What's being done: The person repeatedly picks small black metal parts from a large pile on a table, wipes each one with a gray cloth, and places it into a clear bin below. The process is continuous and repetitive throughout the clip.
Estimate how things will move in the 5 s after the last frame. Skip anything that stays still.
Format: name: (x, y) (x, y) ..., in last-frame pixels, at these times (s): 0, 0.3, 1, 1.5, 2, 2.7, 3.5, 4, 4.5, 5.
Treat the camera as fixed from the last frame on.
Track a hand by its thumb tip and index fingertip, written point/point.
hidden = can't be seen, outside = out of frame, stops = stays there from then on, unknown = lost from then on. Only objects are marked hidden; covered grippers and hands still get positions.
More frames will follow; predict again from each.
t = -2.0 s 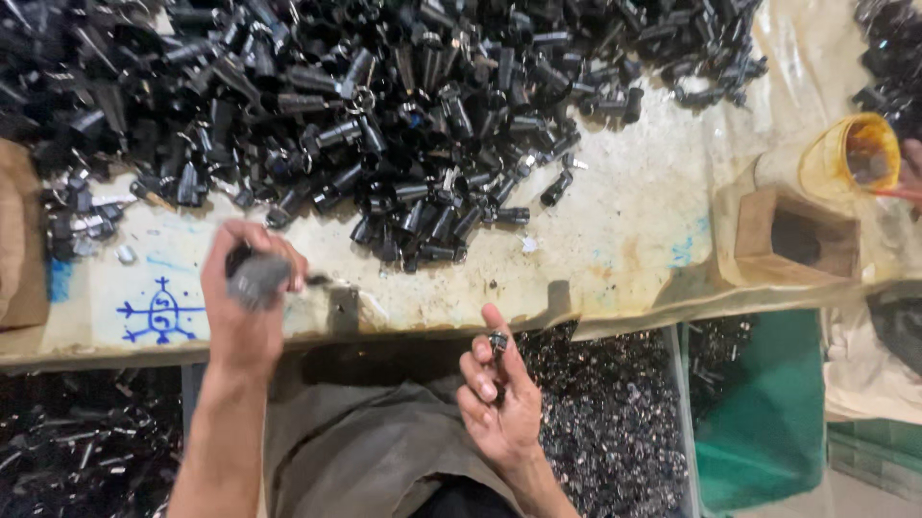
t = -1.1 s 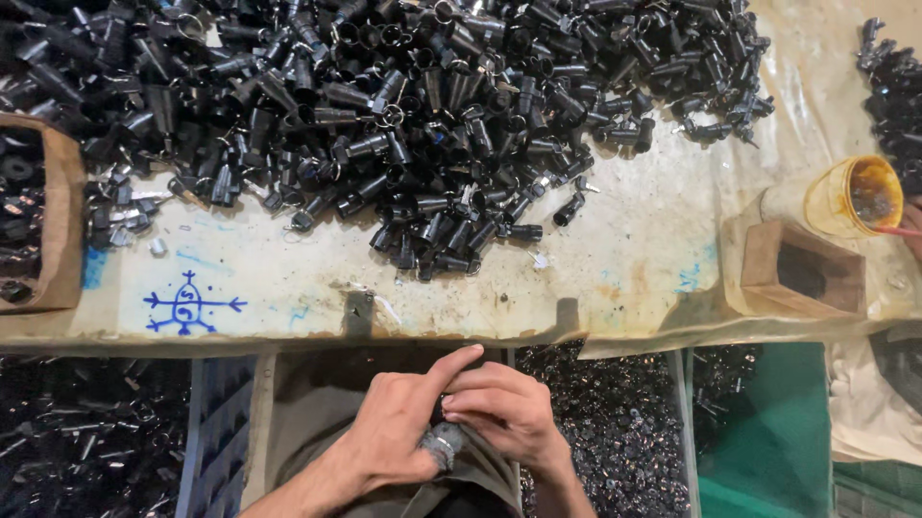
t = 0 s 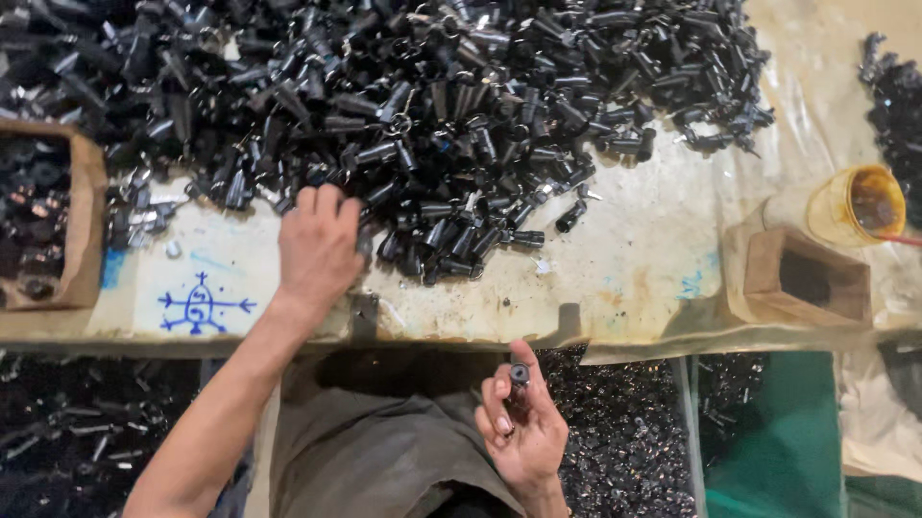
black lock barrel with key: hidden (309, 222) (447, 420) hidden hidden hidden hidden hidden hidden hidden
black lock barrel with key: hidden hidden hidden hidden (327, 223) (379, 371) hidden hidden hidden hidden
black lock barrel with key: hidden hidden hidden hidden hidden hidden (203, 325) (420, 362) (401, 410) hidden
handful of small black switch inserts: (519, 377) (501, 364) (486, 355) (475, 349) (509, 357) (443, 386) (470, 334) hidden hidden hidden
left hand: (351, 240)/(354, 211) (340, 230)/(323, 204) (437, 443)/(482, 336) (219, 389)/(178, 349) (340, 226)/(320, 201) (404, 366)/(412, 362) (146, 261)/(159, 262) (422, 387)/(442, 297) (381, 436)/(424, 337) (445, 323)/(462, 260)
right hand: (534, 374)/(514, 346) (521, 365)/(507, 347) (453, 413)/(456, 400) (489, 349)/(471, 322) (513, 366)/(504, 339) (427, 398)/(427, 353) (487, 335)/(465, 312) (444, 366)/(450, 348) (420, 419)/(414, 395) (538, 376)/(575, 376)

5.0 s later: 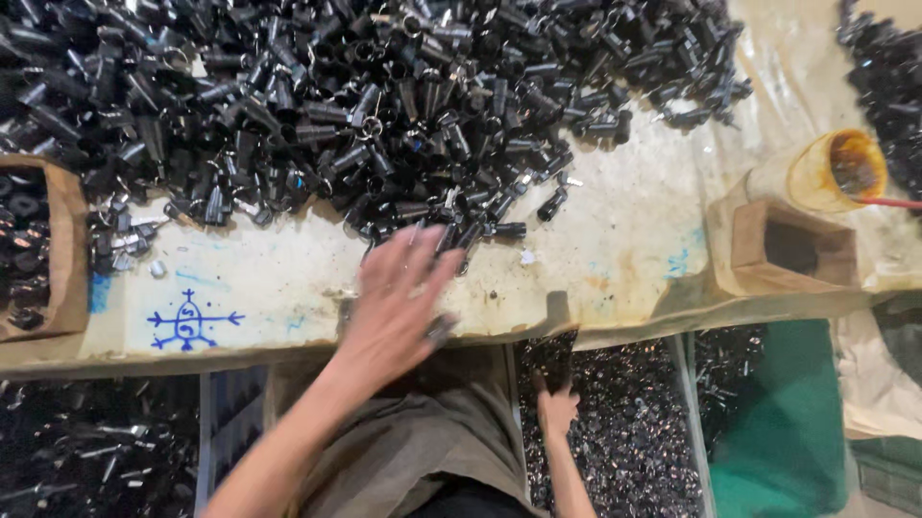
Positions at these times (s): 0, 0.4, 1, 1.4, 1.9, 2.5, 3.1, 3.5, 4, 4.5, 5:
black lock barrel with key: hidden hidden hidden hidden (406, 226) (415, 369) hidden hidden hidden hidden hidden
black lock barrel with key: hidden hidden hidden hidden hidden (382, 291) (382, 291) (382, 291) (371, 271) (410, 385) (429, 377)
handful of small black switch inserts: hidden hidden (642, 416) (614, 389) (578, 381) (482, 368) (491, 363) (496, 360) (492, 378) (486, 380) (460, 387)
left hand: (432, 320)/(442, 256) (442, 266)/(485, 228) (393, 274)/(414, 218) (381, 263)/(404, 237) (410, 242)/(402, 214) (425, 384)/(426, 347) (441, 439)/(470, 333) (271, 427)/(214, 368) (371, 287)/(370, 248) (443, 383)/(435, 357) (438, 379)/(439, 346)
right hand: (535, 364)/(571, 361) (538, 374)/(573, 360) (672, 392)/(661, 371) (645, 369)/(634, 358) (601, 364)/(592, 348) (500, 358)/(493, 342) (450, 409)/(448, 394) (508, 338)/(489, 329) (501, 337)/(473, 333) (511, 341)/(481, 343) (475, 365)/(452, 349)

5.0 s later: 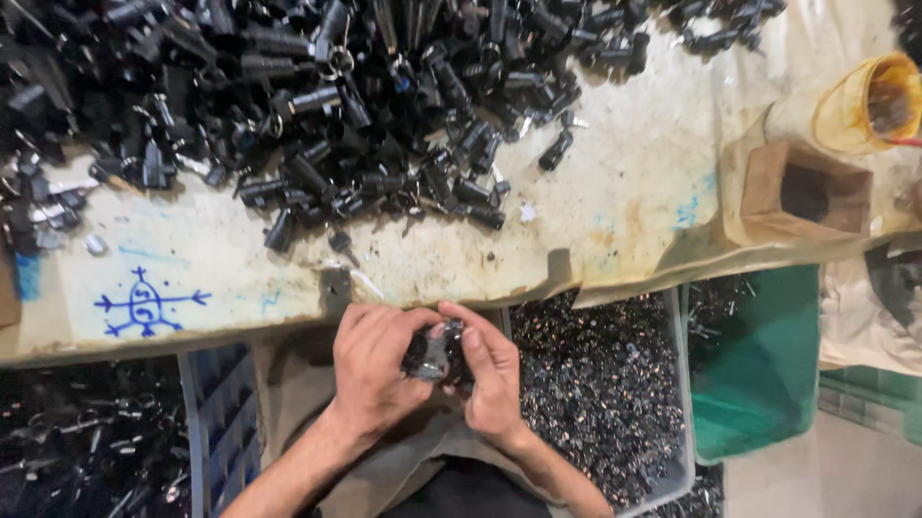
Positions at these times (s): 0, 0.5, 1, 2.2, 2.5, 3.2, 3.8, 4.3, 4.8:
black lock barrel with key: (422, 350) (419, 367) (370, 386) hidden hidden hidden hidden hidden hidden
black lock barrel with key: hidden hidden hidden hidden hidden outside (443, 380) (399, 365) hidden
handful of small black switch inserts: (455, 353) hidden hidden (479, 362) (458, 361) (454, 349) (468, 356) (471, 337) (463, 333)
left hand: (432, 349)/(432, 317) (422, 382)/(432, 289) (358, 412)/(373, 308) (439, 383)/(436, 332) (428, 408)/(443, 314) outside (461, 389)/(455, 345) (404, 362)/(405, 339) (88, 306)/(46, 289)
right hand: (471, 330)/(445, 312) (430, 366)/(434, 353) (411, 379)/(404, 370) (468, 365)/(480, 348) (450, 363)/(459, 352) (451, 302)/(423, 302) (483, 313)/(464, 331) (478, 299)/(459, 313) (478, 313)/(451, 289)

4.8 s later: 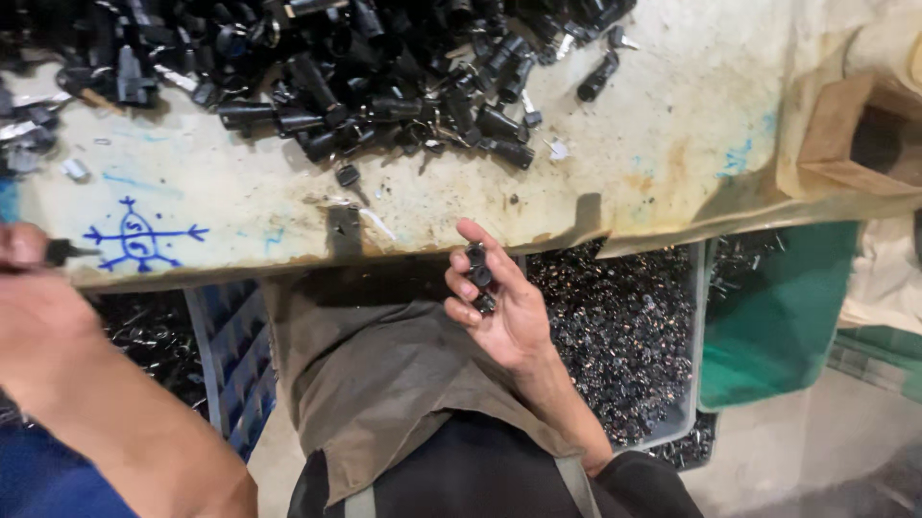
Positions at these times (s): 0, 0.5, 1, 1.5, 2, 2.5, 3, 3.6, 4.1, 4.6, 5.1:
black lock barrel with key: (26, 256) (427, 311) hidden hidden hidden hidden hidden hidden hidden hidden hidden
black lock barrel with key: hidden hidden hidden hidden (216, 218) (440, 328) hidden hidden hidden hidden hidden
black lock barrel with key: (248, 115) (248, 115) (248, 115) (248, 115) (248, 115) (248, 115) (248, 115) (285, 193) (326, 278) (419, 364) hidden
handful of small black switch inserts: (480, 279) (469, 316) (475, 299) (480, 284) (504, 286) hidden hidden (470, 273) (493, 300) (491, 311) (487, 297)
left hand: (80, 234)/(32, 213) (447, 329)/(441, 233) (428, 370)/(472, 254) (228, 254)/(205, 163) (245, 234)/(233, 192) (452, 349)/(470, 250) (436, 363)/(472, 252) (269, 187)/(263, 115) (378, 300)/(360, 261) (445, 360)/(446, 323) (430, 386)/(470, 260)
right hand: (497, 259)/(468, 232) (454, 327)/(470, 307) (449, 337)/(442, 330) (499, 254)/(458, 249) (525, 279)/(509, 256) (449, 325)/(455, 314) (452, 333)/(445, 323) (491, 263)/(451, 243) (519, 300)/(503, 270) (507, 320)/(513, 302) (449, 345)/(443, 330)

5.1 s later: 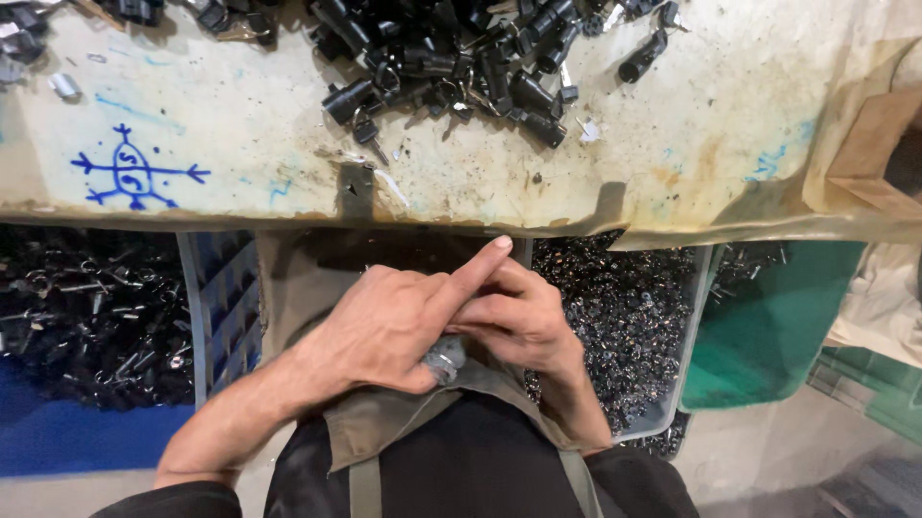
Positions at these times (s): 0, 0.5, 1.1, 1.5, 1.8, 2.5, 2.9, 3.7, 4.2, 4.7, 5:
black lock barrel with key: hidden hidden (253, 114) (206, 93) (324, 275) (447, 325) hidden hidden hidden hidden hidden
black lock barrel with key: hidden hidden (335, 136) (321, 120) (321, 120) (321, 120) (321, 120) hidden hidden hidden hidden
black lock barrel with key: hidden hidden hidden hidden hidden hidden hidden hidden hidden (400, 107) (331, 87)
handful of small black switch inserts: (501, 277) (498, 262) (521, 251) (519, 258) (498, 287) hidden hidden hidden hidden hidden hidden
left hand: (431, 360)/(489, 237) (190, 260)/(155, 201) (258, 122)/(226, 62) (215, 123)/(195, 82) (357, 275)/(357, 254) (427, 362)/(496, 243) (406, 365)/(475, 242) (458, 148)/(370, 27) (395, 149)/(367, 45) (390, 131)/(398, 81) (359, 93)/(319, 58)
right hand: (455, 321)/(452, 306) (521, 251)/(493, 248) (539, 263)/(529, 237) (540, 264)/(524, 240) (516, 295)/(524, 271) (469, 334)/(464, 320) (449, 326)/(434, 312) (558, 200)/(616, 191) (582, 274)/(608, 255) (703, 310)/(703, 295) (699, 316)/(701, 295)

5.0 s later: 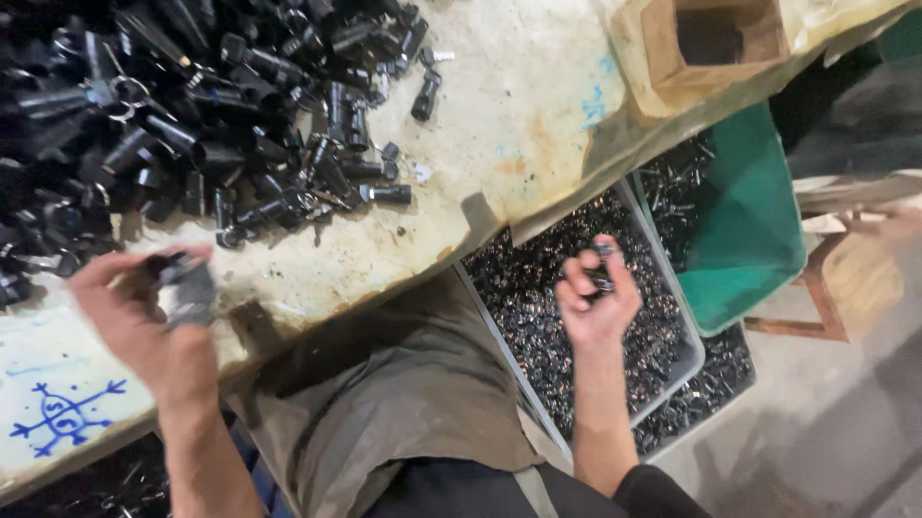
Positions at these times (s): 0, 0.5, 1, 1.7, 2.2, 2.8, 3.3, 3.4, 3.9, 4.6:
black lock barrel with key: (170, 269) (381, 364) (381, 387) (359, 385) hidden hidden hidden hidden hidden hidden
black lock barrel with key: hidden hidden hidden hidden hidden hidden (319, 387) (368, 375) (341, 373) (360, 367)
handful of small black switch inserts: (599, 273) (435, 328) (427, 384) (408, 384) (389, 336) (416, 326) (404, 331) (403, 336) (403, 329) (385, 340)
left hand: (193, 261)/(151, 254) (403, 357)/(386, 340) (401, 413)/(379, 306) (376, 411)/(347, 306) (230, 457)/(154, 394) (243, 237)/(245, 188) (363, 357)/(334, 348) (401, 356)/(368, 353) (365, 376)/(337, 323) (379, 401)/(327, 295)
right hand: (618, 258)/(608, 239) (424, 322)/(414, 313) (391, 389)/(387, 376) (368, 392)/(362, 385) (357, 341)/(339, 329) (411, 289)/(382, 290) (406, 297)/(391, 301) (401, 307)/(389, 308) (402, 326)/(396, 319) (370, 347)/(378, 328)

